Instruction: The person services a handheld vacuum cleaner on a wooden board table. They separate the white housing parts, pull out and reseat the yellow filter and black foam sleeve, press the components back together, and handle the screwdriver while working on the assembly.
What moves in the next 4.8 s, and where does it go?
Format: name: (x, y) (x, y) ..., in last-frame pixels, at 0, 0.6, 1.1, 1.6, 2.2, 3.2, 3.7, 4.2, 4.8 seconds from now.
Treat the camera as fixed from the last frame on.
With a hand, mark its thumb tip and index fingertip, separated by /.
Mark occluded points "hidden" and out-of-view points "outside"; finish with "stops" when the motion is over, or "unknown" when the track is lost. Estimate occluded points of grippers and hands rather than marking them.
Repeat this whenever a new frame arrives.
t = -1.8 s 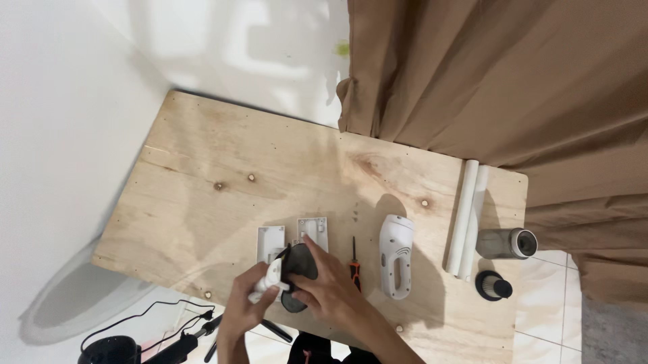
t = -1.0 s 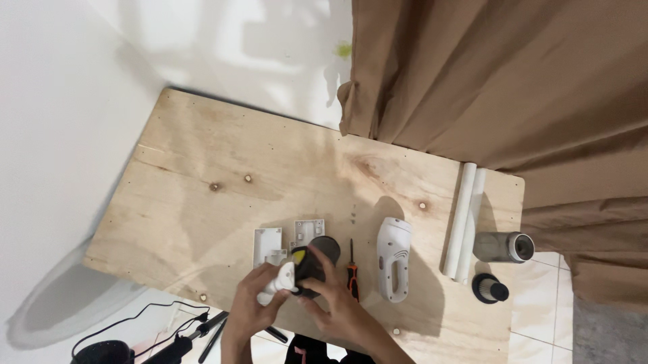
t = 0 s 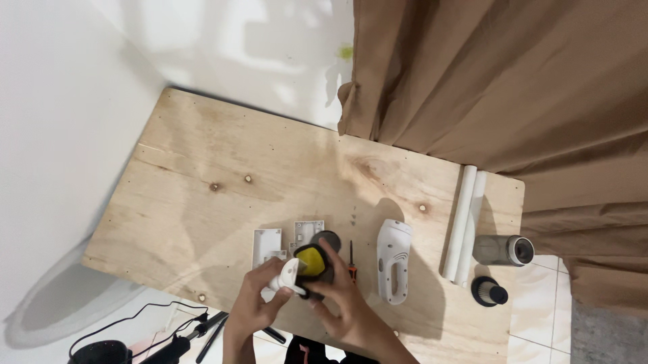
white plastic swivel nozzle connector: (283, 279) (281, 285) (279, 298) (283, 295) (299, 290) (302, 287) (297, 292) (289, 308) (281, 295)
grey and yellow cleaning cloth: (316, 263) (310, 283) (314, 298) (309, 268) (327, 284) (328, 271) (307, 274) (322, 284) (318, 273)
left hand: (293, 290)/(294, 268) (289, 292)/(287, 286) (279, 302)/(279, 287) (290, 301)/(290, 289) (306, 299)/(304, 273) (302, 298)/(303, 269) (295, 303)/(299, 274) (290, 309)/(293, 301) (286, 303)/(285, 290)
right hand: (312, 304)/(303, 288) (306, 304)/(296, 277) (313, 321)/(300, 292) (311, 304)/(303, 290) (318, 314)/(314, 291) (322, 317)/(311, 284) (324, 316)/(311, 300) (326, 320)/(301, 302) (318, 305)/(300, 292)

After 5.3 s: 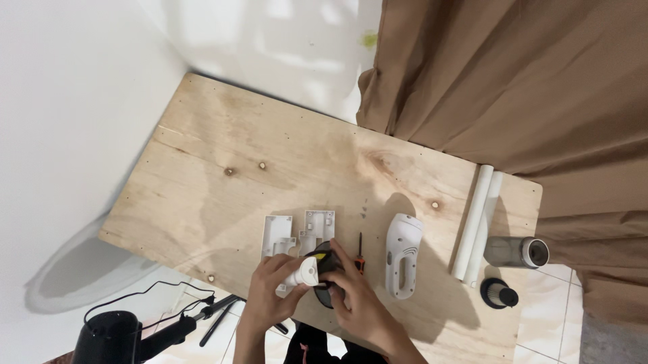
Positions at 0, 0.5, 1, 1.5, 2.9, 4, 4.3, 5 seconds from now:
grey and yellow cleaning cloth: (326, 269) (327, 261) (327, 268) (324, 261) (334, 260) (349, 260) (338, 254) (347, 250)
left hand: (309, 286)/(305, 260) (308, 284)/(314, 256) (308, 287)/(314, 259) (301, 287)/(300, 262) (318, 290)/(309, 257) (324, 293)/(314, 258) (306, 281)/(295, 251) (316, 294)/(308, 259)
right hand: (331, 291)/(319, 282) (333, 301)/(324, 271) (323, 303)/(314, 269) (330, 293)/(324, 276) (332, 287)/(330, 261) (337, 279)/(327, 263) (324, 285)/(324, 263) (318, 286)/(322, 259)

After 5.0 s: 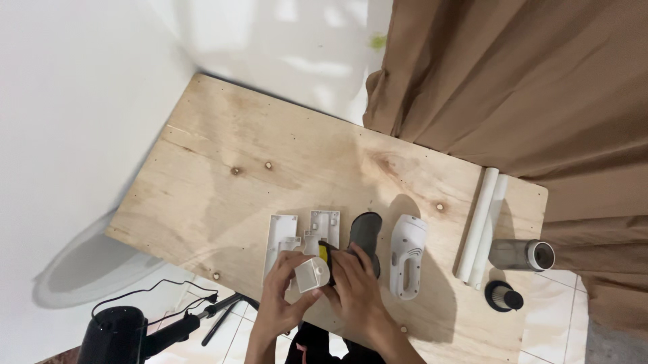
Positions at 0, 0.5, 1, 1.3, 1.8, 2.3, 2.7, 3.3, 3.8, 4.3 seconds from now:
grey and yellow cleaning cloth: (352, 250) (359, 261) (340, 278) (342, 266) (343, 293) (350, 272) (344, 299) (335, 261) (339, 263) (340, 253)
left hand: (320, 293)/(313, 258) (317, 279)/(313, 266) (307, 298)/(306, 259) (303, 295)/(302, 261) (306, 290)/(302, 255) (303, 293)/(299, 251) (303, 304)/(307, 254) (316, 287)/(304, 244) (319, 290)/(298, 241) (322, 297)/(315, 254)
right hand: (322, 285)/(327, 258) (324, 289)/(324, 267) (338, 280)/(337, 262) (325, 289)/(334, 263) (326, 290)/(334, 264) (332, 290)/(338, 261) (331, 293)/(330, 259) (322, 292)/(317, 267) (317, 291)/(316, 259) (337, 276)/(329, 250)

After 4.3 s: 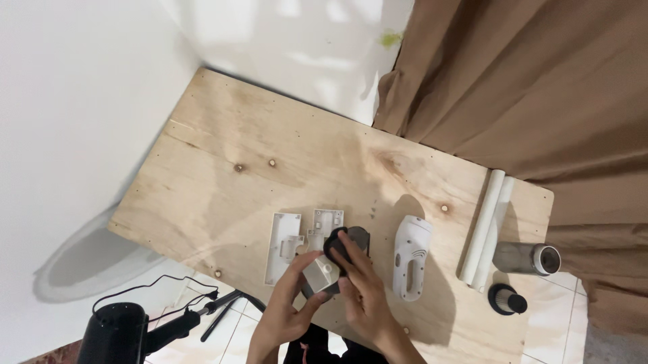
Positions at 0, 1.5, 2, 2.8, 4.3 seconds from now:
white plastic swivel nozzle connector: (320, 274) (320, 254) (309, 264) (316, 276) (315, 272)
left hand: (325, 297)/(319, 254) (314, 273)/(313, 245) (298, 277)/(303, 255) (305, 277)/(316, 271) (332, 283)/(325, 242)
right hand: (341, 276)/(333, 250) (364, 245)/(354, 235) (343, 264)/(333, 250) (341, 275)/(343, 259) (339, 278)/(329, 258)

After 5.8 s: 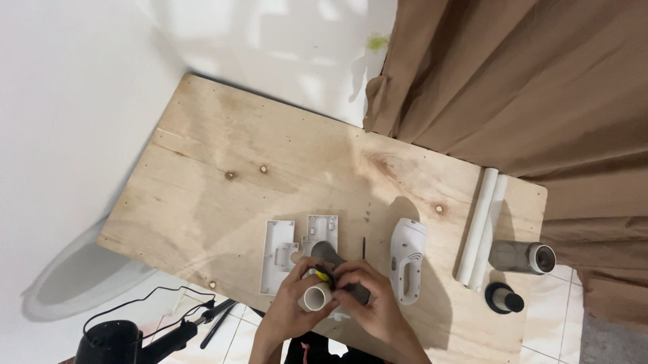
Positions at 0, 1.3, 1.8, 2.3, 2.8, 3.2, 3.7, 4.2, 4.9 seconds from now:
white plastic swivel nozzle connector: (317, 294) (314, 279) (313, 294) (319, 286) (302, 291) (320, 296) (322, 302) (324, 288) (335, 283)
grey and yellow cleaning cloth: (334, 271) (340, 280) (337, 273) (359, 254) (343, 266) (336, 270) (346, 285) (352, 289) (362, 292)
left hand: (336, 304)/(331, 287) (333, 288)/(325, 263) (336, 294)/(327, 272) (334, 294)/(334, 269) (312, 287)/(308, 273) (339, 299)/(325, 284) (329, 309)/(325, 298) (329, 284)/(328, 289) (346, 292)/(347, 269)
right hand: (339, 296)/(344, 289) (362, 287)/(348, 283) (342, 283)/(339, 263) (366, 264)/(369, 251) (347, 288)/(358, 253) (346, 282)/(357, 255) (345, 295)/(348, 267) (346, 304)/(350, 263) (362, 300)/(365, 256)

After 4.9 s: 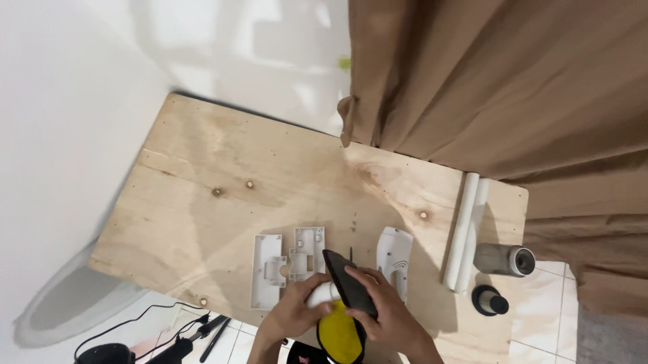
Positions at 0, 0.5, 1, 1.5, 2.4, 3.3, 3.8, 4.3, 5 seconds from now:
white plastic swivel nozzle connector: (323, 296) (314, 288) (332, 288) (350, 284) (432, 243) (436, 237) (436, 234) (425, 233) (390, 253)
grey and yellow cleaning cloth: (346, 305) (393, 282) (414, 300) (434, 318) (431, 323) stops
left hand: (334, 304)/(334, 281) (321, 302)/(323, 273) (328, 301)/(331, 275) (356, 293)/(350, 274) (379, 290)/(376, 272) (380, 287)/(370, 264) (386, 287)/(366, 255) (381, 265)/(369, 241) (392, 242)/(386, 226)
right hand: (349, 312)/(350, 268) (407, 274)/(415, 255) (419, 280)/(431, 262) (409, 306)/(417, 299) (418, 249)/(430, 252) (422, 245)/(437, 237) (424, 245)/(450, 226) (430, 240)/(426, 232) (394, 271)/(405, 255)

